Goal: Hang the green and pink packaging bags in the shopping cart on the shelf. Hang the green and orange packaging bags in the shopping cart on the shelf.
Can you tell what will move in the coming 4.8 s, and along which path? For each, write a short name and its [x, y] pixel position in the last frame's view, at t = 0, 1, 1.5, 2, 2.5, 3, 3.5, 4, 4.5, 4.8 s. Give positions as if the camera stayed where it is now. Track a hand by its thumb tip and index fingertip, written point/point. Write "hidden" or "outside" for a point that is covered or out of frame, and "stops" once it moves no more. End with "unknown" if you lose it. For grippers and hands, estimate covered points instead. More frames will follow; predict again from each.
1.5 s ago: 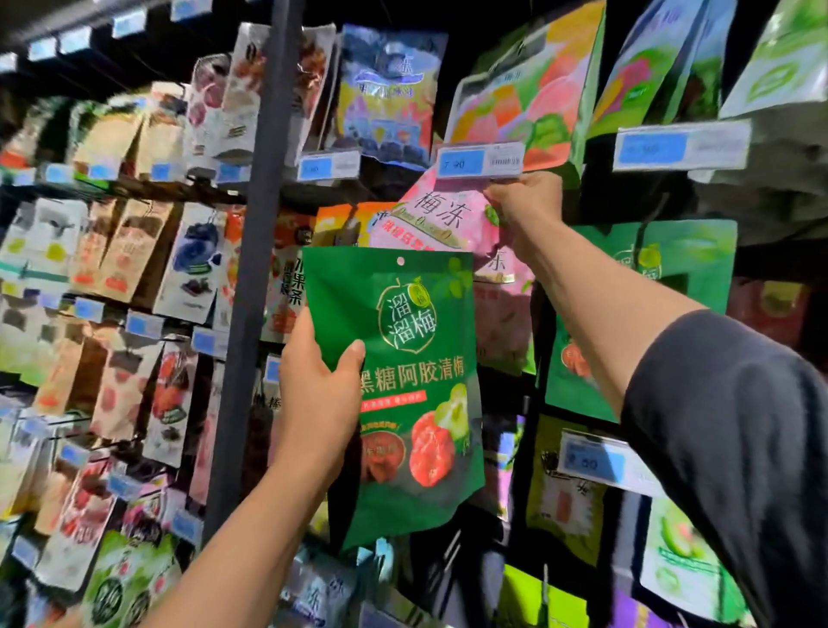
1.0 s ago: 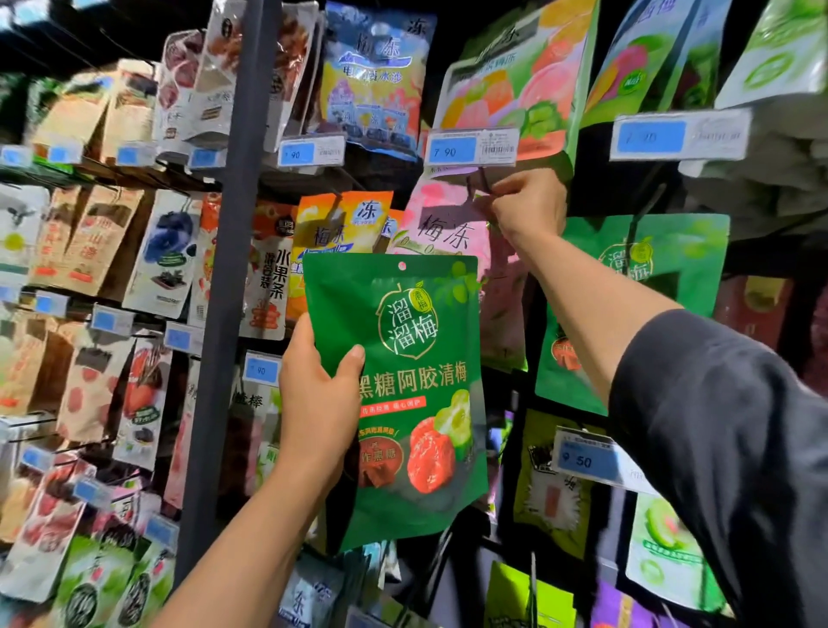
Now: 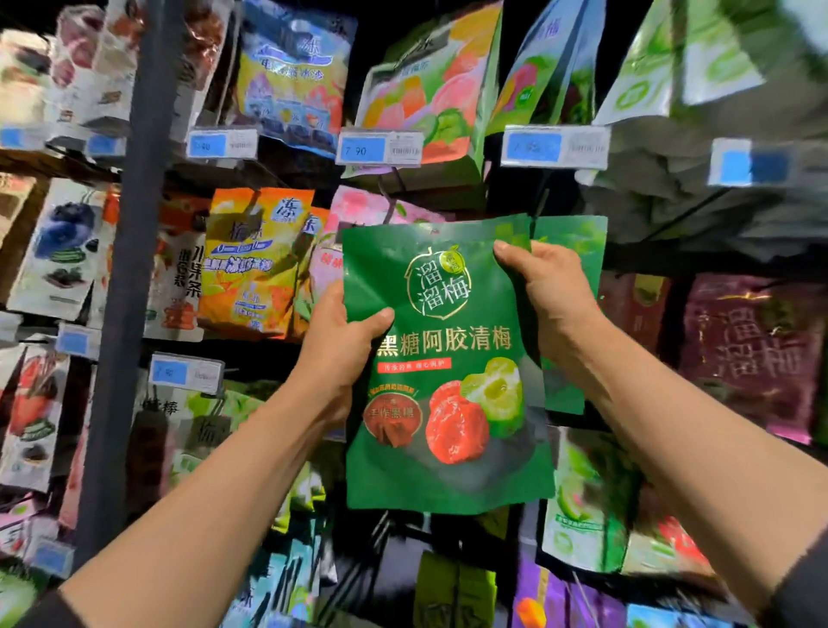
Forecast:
dark green plum bag: [446, 363] [544, 309] [512, 315] [537, 293] stops
left hand: [386, 318]/[383, 285] [493, 230]/[527, 148] [489, 237]/[529, 153] [814, 415]/[807, 372] outside unknown
right hand: [488, 250]/[478, 253] [569, 212]/[579, 226] [559, 240]/[566, 253] [779, 353]/[793, 389] unknown

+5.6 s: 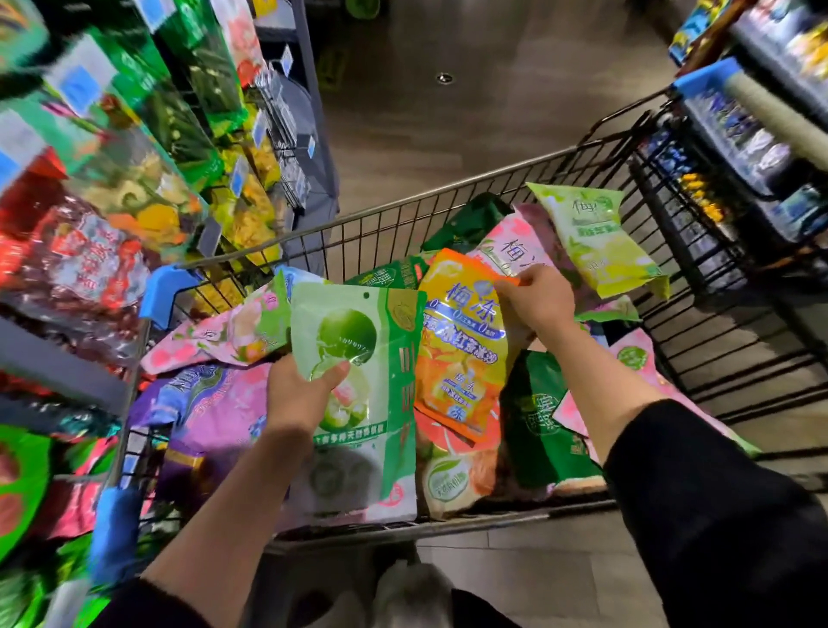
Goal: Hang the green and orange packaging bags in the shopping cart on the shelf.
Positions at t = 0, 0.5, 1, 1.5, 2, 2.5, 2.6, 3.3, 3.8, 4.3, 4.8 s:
light green and white plum bag: [356, 395] [313, 396] hidden hidden hidden hidden hidden hidden hidden hidden hidden
orange plum jelly bag: [462, 343] [424, 311] [82, 574] hidden hidden hidden hidden hidden hidden hidden hidden
left hand: [347, 363]/[337, 348] [297, 372]/[288, 364] outside unknown
right hand: [494, 280]/[511, 296] [447, 256]/[446, 258] [31, 470]/[58, 410] unknown

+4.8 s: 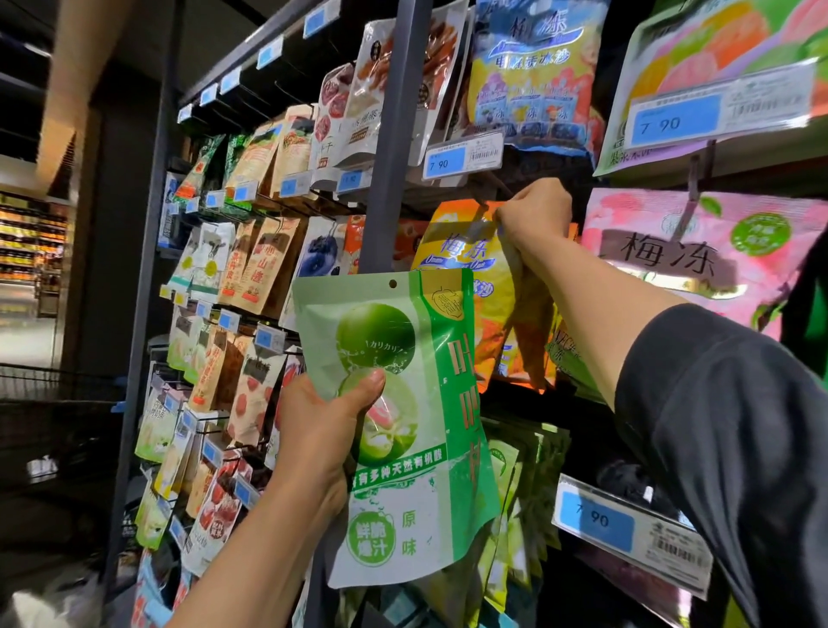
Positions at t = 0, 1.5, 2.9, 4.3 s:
light green and white plum bag: [399, 425] outside hidden hidden
orange plum jelly bag: [476, 272] [513, 304] hidden hidden
left hand: [384, 373]/[374, 363] outside unknown
right hand: [509, 213]/[507, 209] outside unknown

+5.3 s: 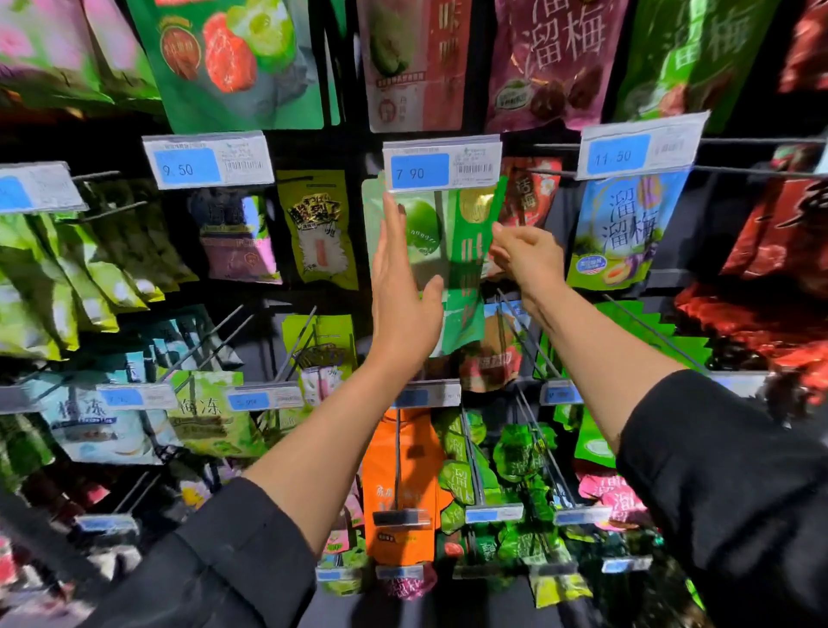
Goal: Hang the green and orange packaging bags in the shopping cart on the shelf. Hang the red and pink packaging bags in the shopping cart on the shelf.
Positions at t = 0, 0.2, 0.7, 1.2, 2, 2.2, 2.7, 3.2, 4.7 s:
light green and white plum bag: [440, 259] [408, 271] stops
pink plum jelly bag: hidden hidden outside outside outside outside outside outside [81, 287]
left hand: [433, 279]/[389, 194] [538, 354]/[507, 275] outside outside outside outside outside outside outside
right hand: [488, 224]/[490, 247] [581, 321]/[583, 331] outside outside outside outside unknown

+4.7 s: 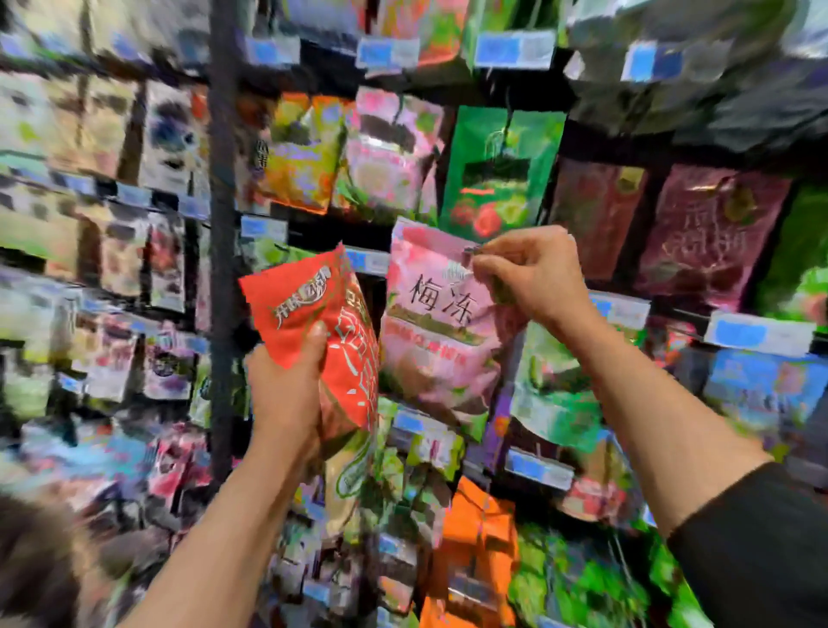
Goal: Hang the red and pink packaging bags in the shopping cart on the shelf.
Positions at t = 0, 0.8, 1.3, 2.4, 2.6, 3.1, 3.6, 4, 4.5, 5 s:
red and beige plum bag: [334, 369] [307, 265] [325, 246] [343, 282] [378, 300] [546, 371] [728, 474] [757, 445] [760, 447] [736, 428]
pink plum jelly bag: [446, 326] [366, 157] [380, 141] [391, 154] [397, 157] [397, 157] hidden hidden hidden hidden
left hand: [318, 324]/[318, 323] [281, 205]/[277, 195] [300, 194]/[303, 186] [306, 235]/[314, 223] [346, 254]/[355, 239] [536, 323]/[550, 315] [685, 419]/[672, 382] [706, 381]/[713, 327] [723, 381]/[715, 331] [715, 378]/[716, 331]
right hand: [472, 263]/[470, 263] [391, 97]/[393, 93] [398, 93]/[403, 77] [393, 140]/[422, 129] [423, 214]/[422, 232] [628, 320]/[625, 325] [814, 452]/[795, 444] [812, 404]/[792, 409] [808, 403]/[787, 414] [788, 380]/[772, 393]

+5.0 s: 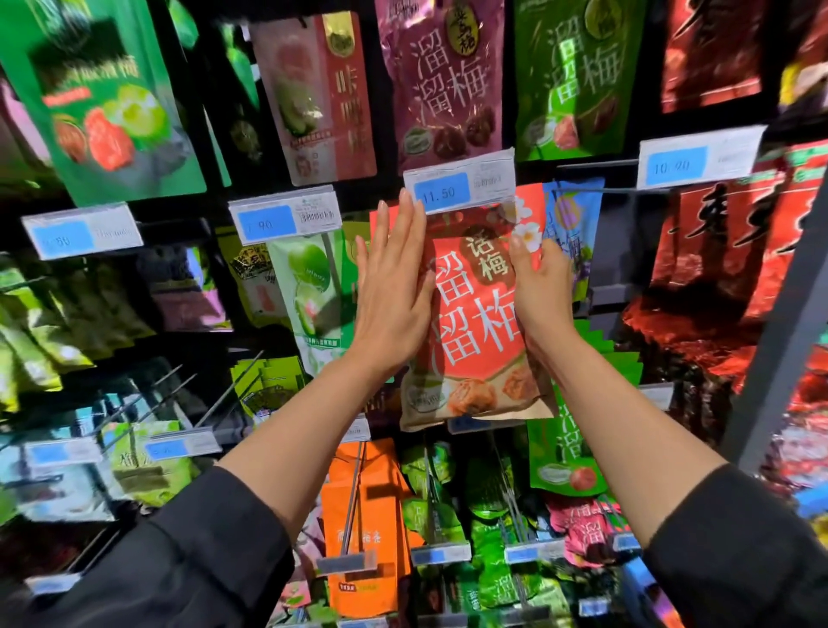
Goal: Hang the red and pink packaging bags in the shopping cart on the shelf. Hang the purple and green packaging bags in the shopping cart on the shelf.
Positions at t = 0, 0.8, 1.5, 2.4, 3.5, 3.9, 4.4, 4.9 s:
red and beige plum bag: [472, 311] [468, 291] [428, 285] hidden hidden hidden hidden hidden
left hand: [431, 262]/[413, 201] [421, 270]/[413, 204] [607, 422]/[596, 353] outside outside outside outside/[805, 609] outside/[757, 523]
right hand: [512, 231]/[507, 250] [507, 243]/[503, 248] [713, 372]/[728, 403] outside outside outside outside outside

